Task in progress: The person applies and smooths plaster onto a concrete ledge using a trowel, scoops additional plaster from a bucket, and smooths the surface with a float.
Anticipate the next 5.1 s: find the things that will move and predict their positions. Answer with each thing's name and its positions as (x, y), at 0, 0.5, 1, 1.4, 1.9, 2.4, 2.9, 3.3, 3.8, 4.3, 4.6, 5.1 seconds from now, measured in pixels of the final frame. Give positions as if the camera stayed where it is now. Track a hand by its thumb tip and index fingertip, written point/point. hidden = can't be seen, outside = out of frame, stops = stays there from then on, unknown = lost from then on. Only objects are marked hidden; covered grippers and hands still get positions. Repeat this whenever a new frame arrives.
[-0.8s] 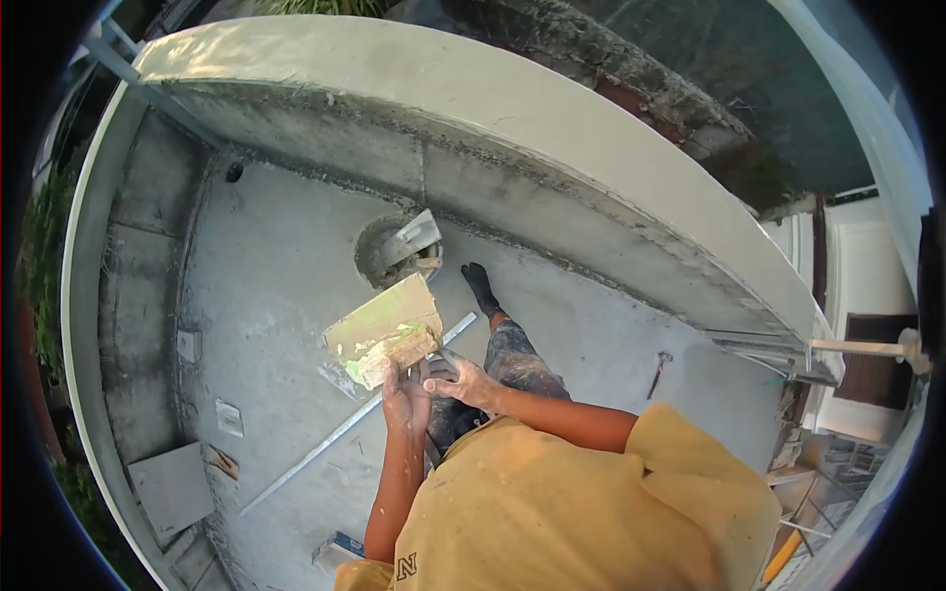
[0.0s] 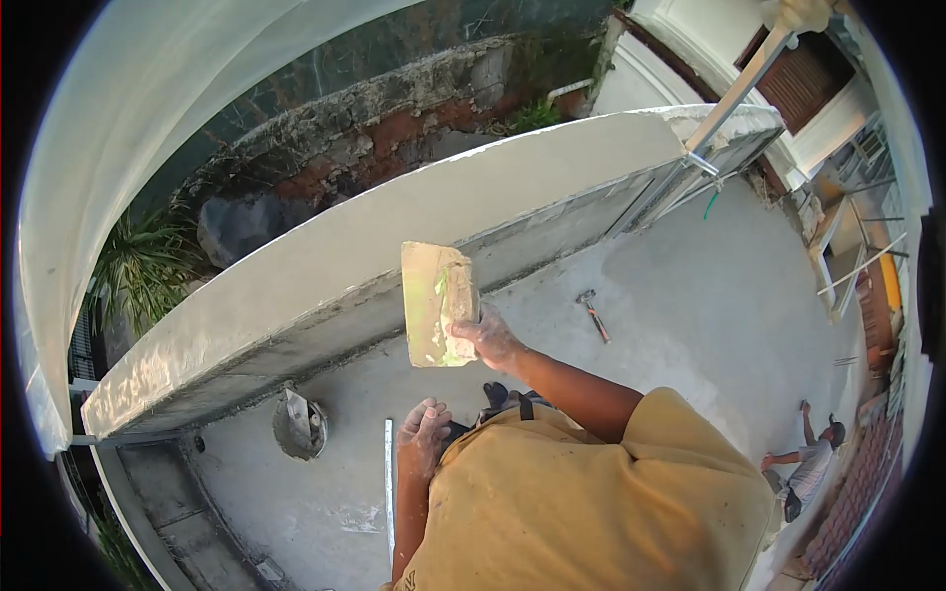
yellow-green plastering float: (439, 304) (673, 153) (644, 120) (639, 103) (622, 102) (611, 94) (534, 118) (516, 110) (586, 114) (463, 159) (563, 126) (404, 182)
left hand: (431, 410)/(434, 402) (421, 310)/(419, 309) (497, 333)/(493, 338) (501, 321)/(492, 329) (526, 398)/(524, 403) (501, 349)/(495, 356) (519, 402)/(517, 406) (452, 405)/(451, 409) (488, 371)/(488, 375) (462, 406)/(462, 409) (474, 425)/(475, 427) (444, 399)/(445, 403)
right hand: (448, 330)/(441, 313) (673, 161)/(675, 156) (648, 134)/(651, 128) (657, 113)/(650, 103) (636, 111)/(634, 105) (618, 95)/(614, 89) (536, 119)/(534, 111) (540, 117)/(526, 103) (592, 120)/(588, 111) (493, 153)/(471, 144) (584, 143)/(570, 126) (420, 185)/(406, 181)

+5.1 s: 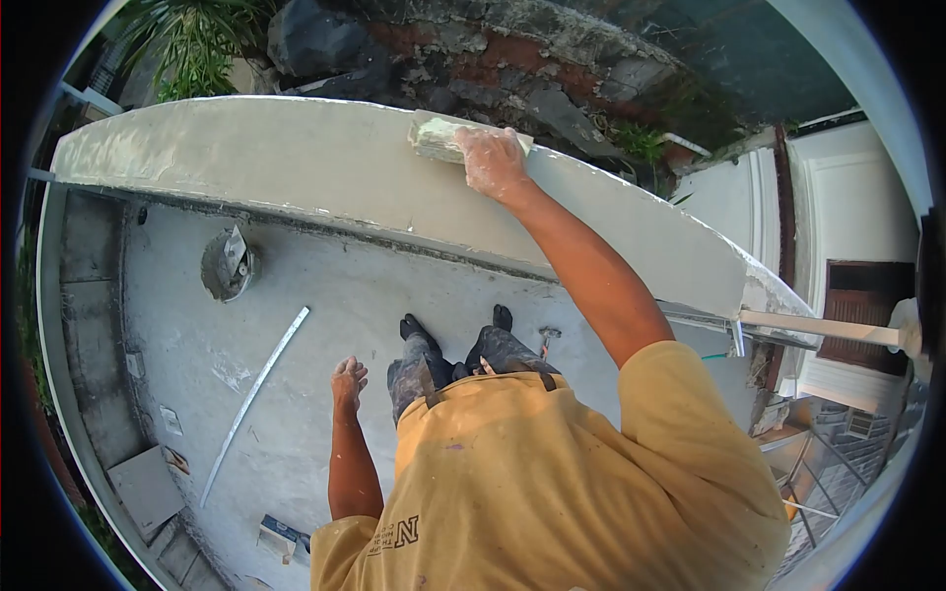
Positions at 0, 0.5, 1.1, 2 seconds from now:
yellow-green plastering float: (461, 140) (660, 215) (349, 117) (456, 123)
left hand: (353, 358)/(353, 357) (396, 374)/(396, 373) (330, 387)/(332, 387) (376, 399)/(378, 397)
right hand: (476, 156)/(464, 141) (665, 245)/(665, 219) (358, 135)/(351, 118) (484, 141)/(472, 123)

